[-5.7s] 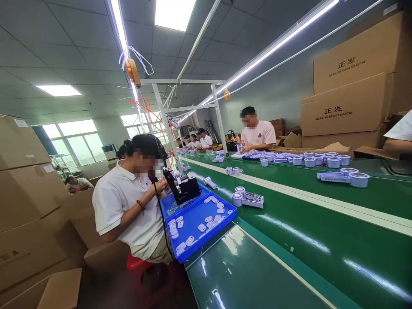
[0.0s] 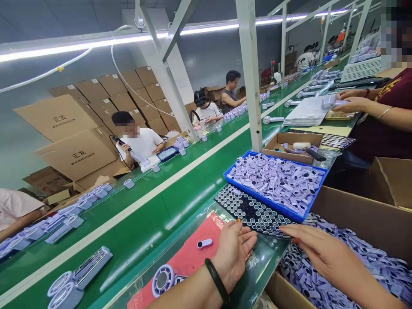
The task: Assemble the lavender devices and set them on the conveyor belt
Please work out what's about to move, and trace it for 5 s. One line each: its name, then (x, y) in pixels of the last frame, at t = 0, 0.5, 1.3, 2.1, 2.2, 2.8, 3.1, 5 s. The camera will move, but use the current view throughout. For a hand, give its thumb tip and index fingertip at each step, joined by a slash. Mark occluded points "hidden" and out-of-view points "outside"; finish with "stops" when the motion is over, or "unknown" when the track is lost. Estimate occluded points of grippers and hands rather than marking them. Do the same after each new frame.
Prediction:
lavender handheld fan: (170, 280) (170, 280) (170, 280) (176, 300) (176, 300) (160, 308) outside (175, 190)
left hand: (239, 223)/(240, 223) (243, 209)/(249, 213) unknown
right hand: (300, 239)/(281, 231) (284, 215)/(275, 215) (255, 211)/(250, 209) (215, 245)/(216, 248) (198, 260)/(200, 267) (178, 281)/(183, 290) (179, 279)/(184, 290) (188, 189)/(189, 188)

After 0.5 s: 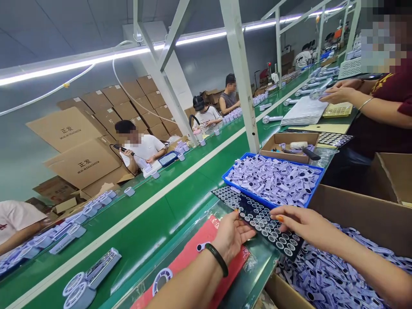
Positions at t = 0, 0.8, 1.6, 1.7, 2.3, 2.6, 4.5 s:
lavender handheld fan: (166, 280) (166, 280) (174, 302) (174, 302) outside outside (176, 194)
right hand: (280, 216)/(272, 217) (254, 213)/(249, 211) (212, 248)/(214, 250) (196, 263)/(199, 269) (178, 283)/(183, 292) (180, 282)/(185, 293) (189, 193)/(190, 193)

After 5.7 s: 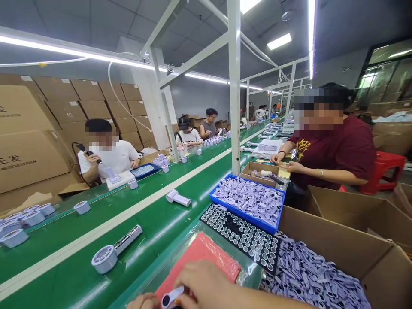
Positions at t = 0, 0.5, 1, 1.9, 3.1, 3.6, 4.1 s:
lavender handheld fan: hidden hidden outside outside outside (130, 239) (139, 226)
lavender handheld fan: (116, 249) (116, 249) (116, 249) (116, 249) (116, 249) (116, 249) (168, 212)
small lavender cover with black circle: (173, 297) (171, 306) outside outside outside hidden hidden
right hand: (178, 303)/(177, 291) outside/(164, 306) outside outside outside/(179, 300) unknown

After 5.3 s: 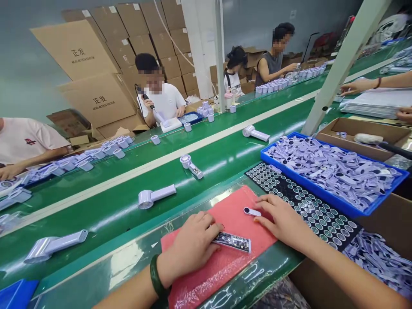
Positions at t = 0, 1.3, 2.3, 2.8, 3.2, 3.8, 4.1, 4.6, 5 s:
lavender handheld fan: (224, 239) (225, 251) (237, 161) (224, 137) (234, 141) stops
lavender handheld fan: (156, 196) (156, 196) (156, 196) (182, 161) (184, 173) (213, 240) (211, 243) (216, 236) (218, 249)
small lavender cover with black circle: (252, 212) (226, 250) (243, 170) hidden hidden hidden hidden hidden hidden
small lavender cover with black circle: hidden hidden hidden hidden hidden (226, 206) (219, 230) (223, 233) (224, 245)
left hand: (217, 244)/(224, 232) (222, 266)/(221, 251) (186, 186)/(186, 171) (190, 177)/(189, 175) (185, 188)/(186, 184) (215, 242)/(214, 229) (221, 244)/(218, 231) (215, 238)/(218, 234) (221, 257)/(225, 245)
right hand: (256, 213)/(252, 208) (221, 264)/(214, 242) (242, 176)/(239, 170) (230, 146)/(233, 142) (272, 150)/(276, 148) (235, 203)/(232, 191) (227, 229)/(223, 222) (229, 230)/(223, 219) (231, 250)/(219, 239)

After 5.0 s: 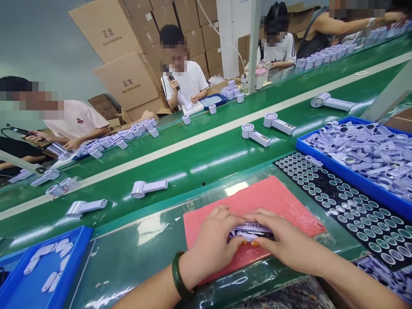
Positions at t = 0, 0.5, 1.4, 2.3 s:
lavender handheld fan: (246, 232) (248, 224) (219, 148) (219, 148)
lavender handheld fan: (149, 187) (149, 187) (166, 178) (238, 236)
left hand: (243, 239)/(249, 228) (228, 217)/(234, 215) (167, 177)/(166, 173) (230, 237)/(228, 225)
right hand: (255, 235)/(242, 222) (279, 228)/(267, 210) (367, 170)/(363, 171) (277, 209)/(269, 200)

